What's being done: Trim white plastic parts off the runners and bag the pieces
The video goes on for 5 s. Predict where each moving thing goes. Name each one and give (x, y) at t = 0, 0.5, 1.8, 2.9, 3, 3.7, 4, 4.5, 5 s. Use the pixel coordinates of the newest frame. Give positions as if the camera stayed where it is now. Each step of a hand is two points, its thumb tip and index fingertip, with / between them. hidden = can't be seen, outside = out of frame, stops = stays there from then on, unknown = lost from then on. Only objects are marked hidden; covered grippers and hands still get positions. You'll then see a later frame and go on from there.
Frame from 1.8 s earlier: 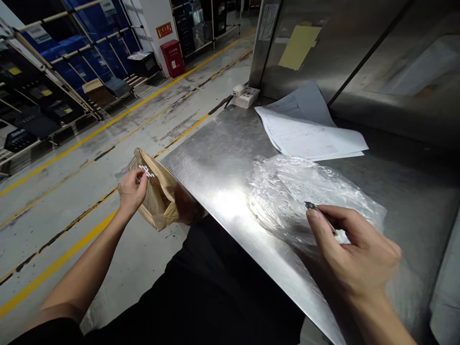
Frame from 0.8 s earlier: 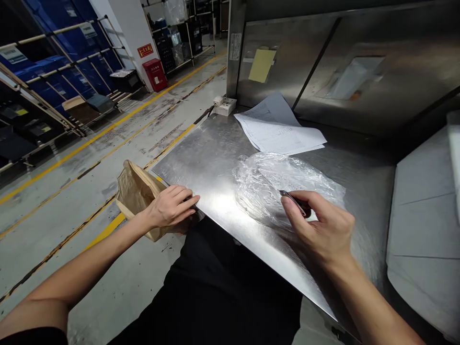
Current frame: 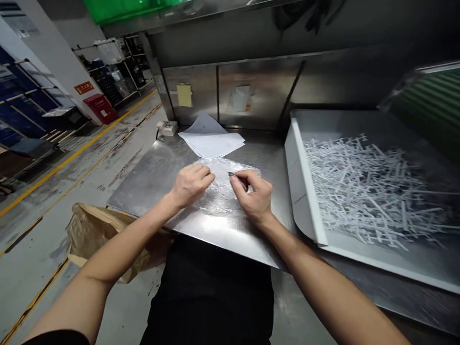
metal nail clipper: (236, 177) (229, 180) hidden (233, 174) (232, 175) (231, 183) stops
white plastic runner: hidden hidden (268, 185) (217, 175) (217, 174) (222, 176) (222, 179) stops
left hand: (210, 173)/(208, 179) (317, 97)/(375, 52) (225, 184)/(242, 175) (224, 184)/(222, 188) (222, 184)/(220, 189) (224, 188)/(221, 192) (225, 190)/(222, 195) stops
right hand: (233, 177)/(232, 180) (224, 177)/(226, 181) (235, 165)/(235, 171) (231, 174)/(233, 174) (230, 176)/(231, 175) (229, 182)/(228, 185) (228, 183)/(228, 189) (230, 183)/(231, 192) (227, 183)/(227, 187)

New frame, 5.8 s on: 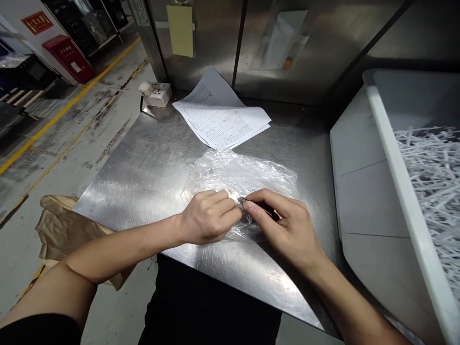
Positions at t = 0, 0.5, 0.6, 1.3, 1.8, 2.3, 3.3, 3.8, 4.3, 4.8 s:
metal nail clipper: (254, 205) (255, 206) (255, 206) (262, 195) (261, 198) (260, 198) (256, 203) (256, 204) (253, 204) (260, 192)
white plastic runner: (242, 209) (247, 215) (247, 215) (244, 200) (242, 199) (243, 199) (239, 201) stops
left hand: (236, 209)/(228, 219) (236, 211)/(230, 219) (237, 211)/(230, 219) (240, 198)/(237, 200) (238, 194)/(233, 199) (237, 196)/(235, 200) (234, 193)/(232, 199) stops
right hand: (245, 201)/(245, 209) (245, 200)/(246, 211) (245, 200)/(247, 212) (259, 193)/(259, 201) (255, 198)/(255, 204) (254, 197)/(253, 203) (249, 200)/(252, 209) (248, 202)/(251, 210) (247, 199)/(251, 211) (259, 190)/(259, 201)

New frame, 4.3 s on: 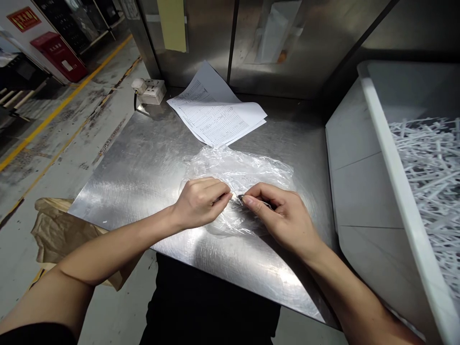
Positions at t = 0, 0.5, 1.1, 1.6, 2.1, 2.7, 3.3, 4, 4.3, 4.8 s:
metal nail clipper: (249, 200) (257, 188) (256, 198) (254, 199) (250, 198) (248, 199) (250, 199) (253, 190) (253, 195) (256, 192)
white plastic runner: (236, 198) (236, 198) (239, 203) (240, 208) (243, 209) (242, 209) (245, 210) (236, 193) (235, 192) (239, 197)
left hand: (231, 191)/(229, 198) (230, 192)/(229, 196) (231, 201)/(234, 207) (237, 206)/(238, 212) (239, 208)/(238, 211) (238, 206)/(234, 211) (239, 207)/(235, 212) (230, 193)/(232, 198) (230, 193)/(233, 199) (232, 198)/(236, 204)
right hand: (243, 195)/(248, 208) (255, 186)/(256, 197) (248, 197)/(247, 201) (247, 200)/(245, 202) (244, 193)/(248, 205) (244, 198)/(245, 206) (244, 195)/(245, 205) (251, 189)/(250, 193) (249, 195)/(248, 197) (250, 193)/(249, 195)

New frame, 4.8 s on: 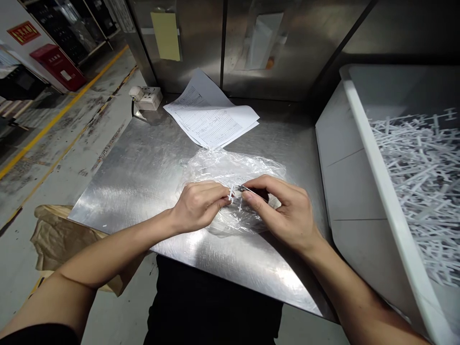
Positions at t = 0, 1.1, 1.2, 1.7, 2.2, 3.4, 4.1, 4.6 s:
metal nail clipper: (249, 191) (251, 194) (251, 194) (256, 191) (248, 199) (253, 205) (240, 198) (253, 189)
white plastic runner: (234, 196) (235, 200) (235, 200) (236, 201) (231, 198) (223, 188) (229, 194) (232, 191)
left hand: (228, 197)/(232, 203) (227, 199)/(230, 206) (228, 199)/(229, 206) (236, 200)/(233, 201) (230, 194)/(230, 198) (231, 195)/(226, 194) stops
right hand: (244, 191)/(244, 193) (245, 195)/(243, 196) (246, 195)/(243, 196) (250, 193)/(248, 193) (242, 199)/(241, 202) (245, 206)/(241, 206) (236, 193)/(241, 204) (252, 189)/(251, 194)

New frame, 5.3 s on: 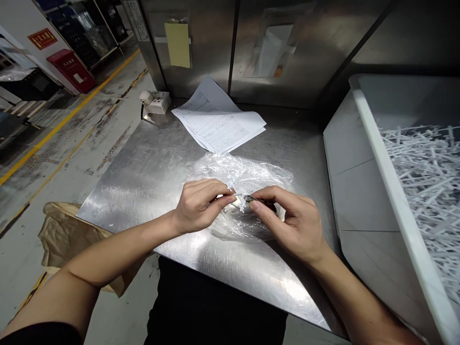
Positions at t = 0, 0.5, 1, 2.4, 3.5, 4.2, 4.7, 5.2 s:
metal nail clipper: (259, 201) (250, 200) (269, 190) (259, 213) (280, 189) (279, 164) (302, 173) (257, 190)
clear plastic bag: (241, 194) (241, 194) (241, 194) (241, 194) (241, 194) (232, 191) (240, 170) (243, 167)
left hand: (237, 198)/(234, 197) (236, 195)/(234, 197) (237, 205)/(240, 205) (79, 246)/(82, 244) (181, 231)/(189, 225) (248, 192)/(257, 170) (269, 187)/(268, 167) (220, 213)/(225, 187)
right hand: (252, 200)/(253, 205) (247, 197)/(251, 207) (270, 192)/(267, 197) (249, 210)/(246, 199) (269, 189)/(263, 189) (269, 163)/(266, 164) (294, 170)/(291, 169) (247, 189)/(248, 193)

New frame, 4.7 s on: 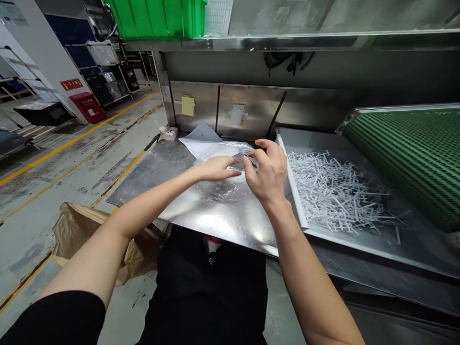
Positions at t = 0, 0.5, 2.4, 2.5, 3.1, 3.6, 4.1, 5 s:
metal nail clipper: (250, 160) (236, 179) (248, 201) (253, 199) (231, 167) (240, 175) (243, 173) (237, 180)
white plastic runner: hidden hidden outside outside (222, 176) (232, 180) (230, 184) (232, 186)
left hand: (241, 173)/(241, 167) (216, 196)/(218, 181) outside outside/(437, 124) (218, 175)/(218, 177) (227, 180)/(225, 184) (226, 182)/(226, 186) (229, 185)/(224, 191)
right hand: (247, 158)/(247, 159) (231, 179)/(232, 183) (243, 196)/(240, 197) (246, 197)/(243, 196) (226, 166)/(227, 165) (239, 174)/(238, 175) (243, 176)/(238, 168) (236, 181)/(233, 181)

